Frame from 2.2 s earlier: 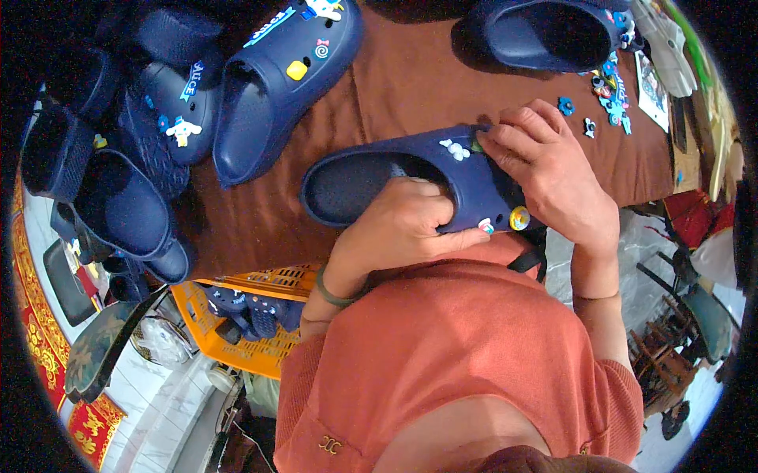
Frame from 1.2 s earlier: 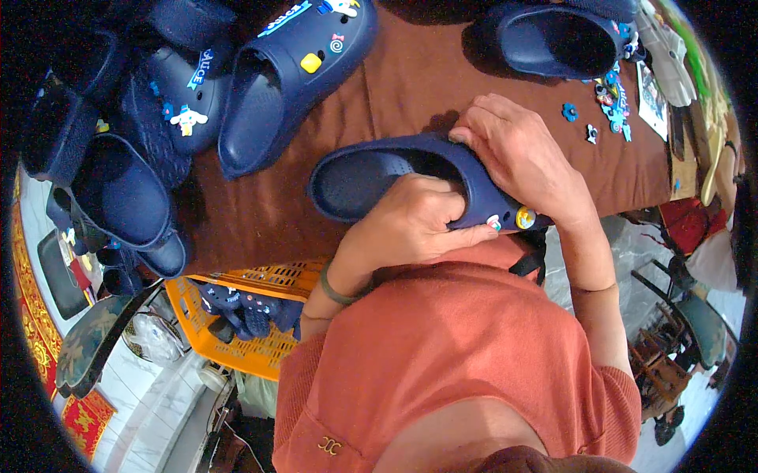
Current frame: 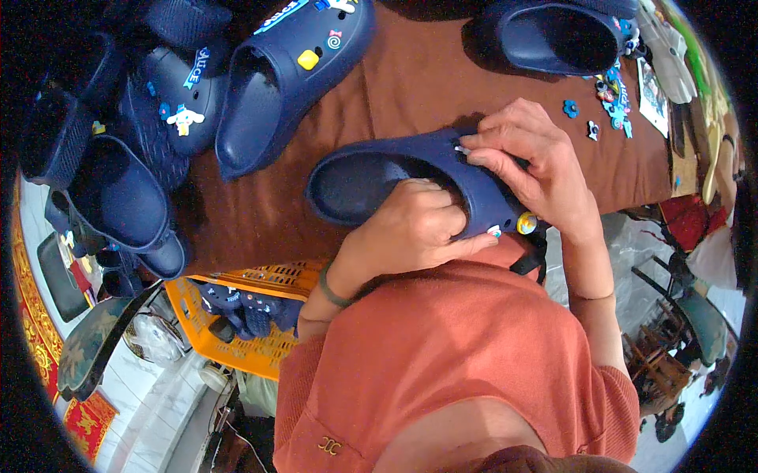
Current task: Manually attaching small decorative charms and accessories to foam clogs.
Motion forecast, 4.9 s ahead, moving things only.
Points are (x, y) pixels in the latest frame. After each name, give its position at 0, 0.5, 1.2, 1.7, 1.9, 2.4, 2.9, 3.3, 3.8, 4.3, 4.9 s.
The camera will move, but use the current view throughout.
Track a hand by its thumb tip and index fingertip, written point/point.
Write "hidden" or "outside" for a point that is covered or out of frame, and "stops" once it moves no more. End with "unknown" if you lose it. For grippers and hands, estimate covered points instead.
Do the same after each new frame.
navy clog with green and pink charms: (426, 180) (424, 177) (474, 108) stops
small white and blue charm: (462, 149) (461, 160) (415, 76) stops
left hand: (481, 245)/(461, 226) (488, 241)/(459, 222) (438, 168)/(386, 165) unknown
right hand: (478, 160)/(477, 148) (478, 182)/(465, 154) (580, 126)/(575, 116) (566, 118)/(559, 115) (565, 118)/(558, 116) (560, 121)/(553, 119) (556, 123)/(552, 122) (552, 124)/(549, 124) (549, 125)/(548, 124) (547, 126)/(547, 125) (554, 123)/(552, 123)

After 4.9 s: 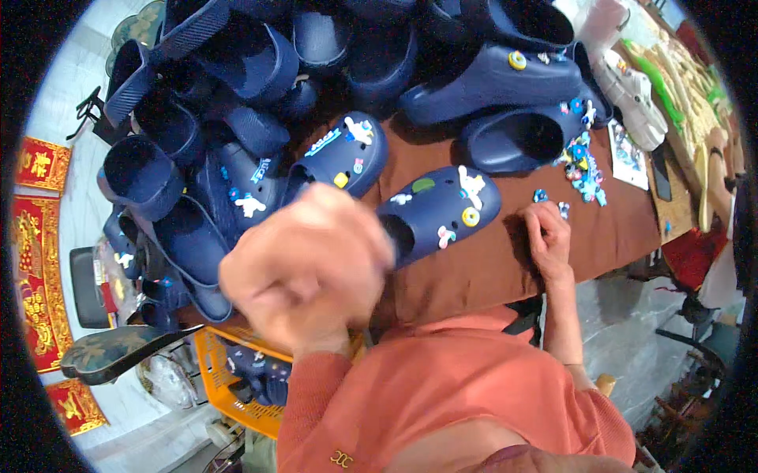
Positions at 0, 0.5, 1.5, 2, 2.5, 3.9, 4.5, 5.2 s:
navy clog with green and pink charms: (432, 213) (416, 224) outside outside outside hidden hidden hidden
left hand: (368, 295)/(360, 291) (368, 243)/(353, 222) outside outside (107, 96)/(133, 99) (324, 272)/(343, 237) (438, 254)/(457, 252) (433, 287)/(453, 281)
right hand: (528, 212)/(527, 213) (517, 220)/(517, 217) (510, 222)/(513, 220) (518, 214)/(519, 211) (515, 218)/(516, 214) (539, 224)/(528, 206) (498, 240)/(503, 220) (495, 228)/(513, 233)

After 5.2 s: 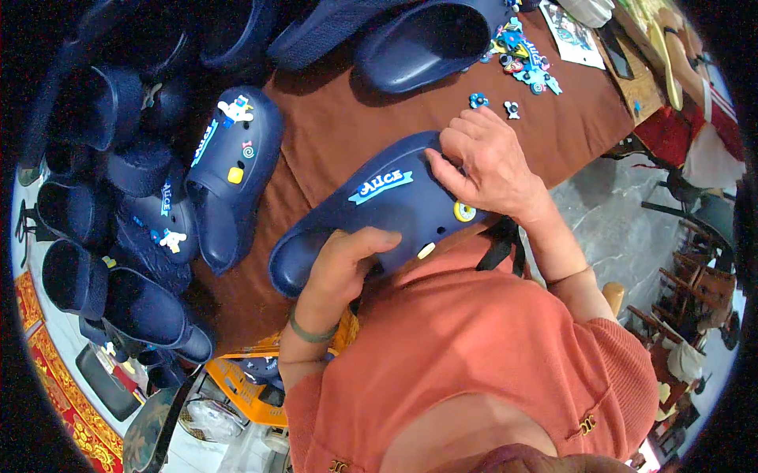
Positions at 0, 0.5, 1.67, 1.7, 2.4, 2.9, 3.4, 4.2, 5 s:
navy foam clog: (377, 213) (383, 216) (381, 214) (380, 217) (371, 228) (377, 227) (380, 213) (359, 188) (371, 178)
white bunny charm: hidden (500, 124) (488, 83) stops
yellow ring charm: (464, 210) (469, 240) (516, 128) (513, 119) (496, 101) stops
blue Alice banner charm: (380, 186) (387, 190) (384, 189) (386, 191) (376, 185) (359, 185) (384, 123) (480, 85) (480, 85)
pale yellow square charm: (426, 251) (431, 256) (430, 255) (431, 257) (428, 250) (428, 244) (427, 248) (411, 200) (422, 158)
left hand: (382, 250)/(401, 237) (401, 252)/(415, 247) (403, 263)/(415, 226) (405, 262)/(415, 223) (401, 244)/(414, 211) (384, 249)/(403, 238) (393, 253)/(411, 240) (359, 185)/(373, 162) (351, 184)/(373, 176)
right hand: (431, 158)/(456, 157) (482, 83)/(501, 100) (522, 143)/(514, 123) (519, 124)/(511, 105) (385, 191)/(366, 166) (372, 181)/(384, 165) (403, 111)/(400, 113) (399, 220)/(370, 148) (397, 161)/(396, 134)

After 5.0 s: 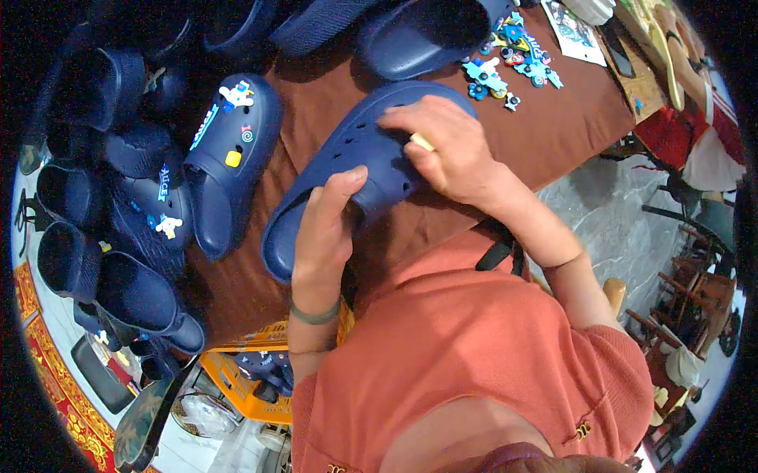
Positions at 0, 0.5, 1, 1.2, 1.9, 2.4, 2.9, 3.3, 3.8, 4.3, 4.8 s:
pale yellow square charm: (422, 143) (507, 55) hidden hidden hidden hidden hidden hidden hidden hidden hidden
left hand: (349, 168)/(372, 162) (353, 168)/(385, 171) (340, 327)/(335, 314) (364, 324)/(357, 311) (377, 295)/(366, 286) (355, 318)/(340, 305) (366, 320)/(350, 311) (365, 324)/(344, 314) (361, 343)/(336, 332) (366, 349)/(341, 339) (367, 351)/(338, 342)
right hand: (396, 146)/(396, 119) (504, 67)/(512, 52) (513, 90)/(540, 53) (605, 199)/(661, 102) (649, 221)/(694, 151) (650, 183)/(686, 110) (644, 157)/(668, 85) (654, 152)/(674, 88) (668, 161)/(682, 93) (669, 174)/(678, 118) (680, 167)/(683, 113)

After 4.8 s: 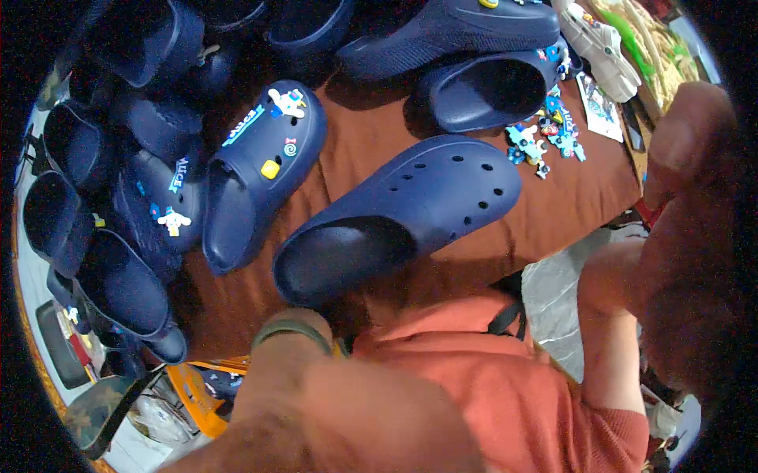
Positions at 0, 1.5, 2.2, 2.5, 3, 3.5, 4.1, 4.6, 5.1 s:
navy foam clog: (398, 218) (403, 207) (400, 233) (408, 234) (407, 235) (407, 237) (409, 234) (412, 232) (402, 235)
white bunny charm: (529, 142) (529, 142) (527, 136) (539, 140) (506, 197) (497, 199) (499, 199) (509, 197) (504, 203)
blue Alice banner charm: (522, 141) (522, 141) (522, 141) (522, 141) (522, 141) hidden hidden (552, 142) (503, 175)
left hand: (442, 397)/(413, 389) (404, 265)/(369, 249) (429, 270)/(411, 271) (449, 268)/(441, 250) (452, 270)/(445, 262) (448, 280)/(444, 267) (442, 280)/(457, 257) (445, 269)/(454, 251) (457, 276)/(448, 258)
right hand: (694, 240)/(702, 201) (519, 146)/(520, 128) (529, 145)/(533, 123) (540, 149)/(542, 132) (505, 215)/(499, 189) (508, 218)/(452, 161) (508, 194)/(475, 150) (558, 158)/(563, 147) (520, 185)/(516, 164)

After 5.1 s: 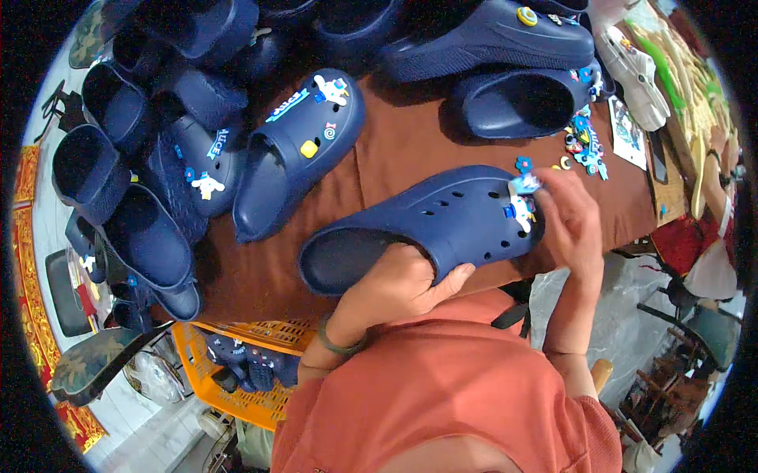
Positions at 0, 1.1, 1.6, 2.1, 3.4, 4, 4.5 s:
navy foam clog: (423, 227) (408, 232) (435, 224) (430, 209) (417, 209) (429, 206) (433, 208)
white bunny charm: (520, 209) hidden (517, 202) (505, 168) stops
yellow ring charm: (566, 162) (566, 162) (558, 173) (547, 190) (501, 207) (498, 205) (504, 208)
blue Alice banner charm: (525, 184) (423, 208) (458, 195) (446, 178) (422, 172) (443, 172) (455, 176)
left hand: (468, 271)/(463, 254) (467, 280)/(450, 272) (455, 260)/(448, 251) (455, 230)/(444, 228) (472, 243)/(458, 239) (453, 239)/(449, 234) (450, 235)/(443, 233)
right hand: (539, 196)/(538, 175) (476, 230)/(451, 207) (562, 174)/(566, 160) (544, 198)/(551, 181) (517, 235)/(504, 206) (497, 234)/(501, 204) (561, 200)/(569, 186)

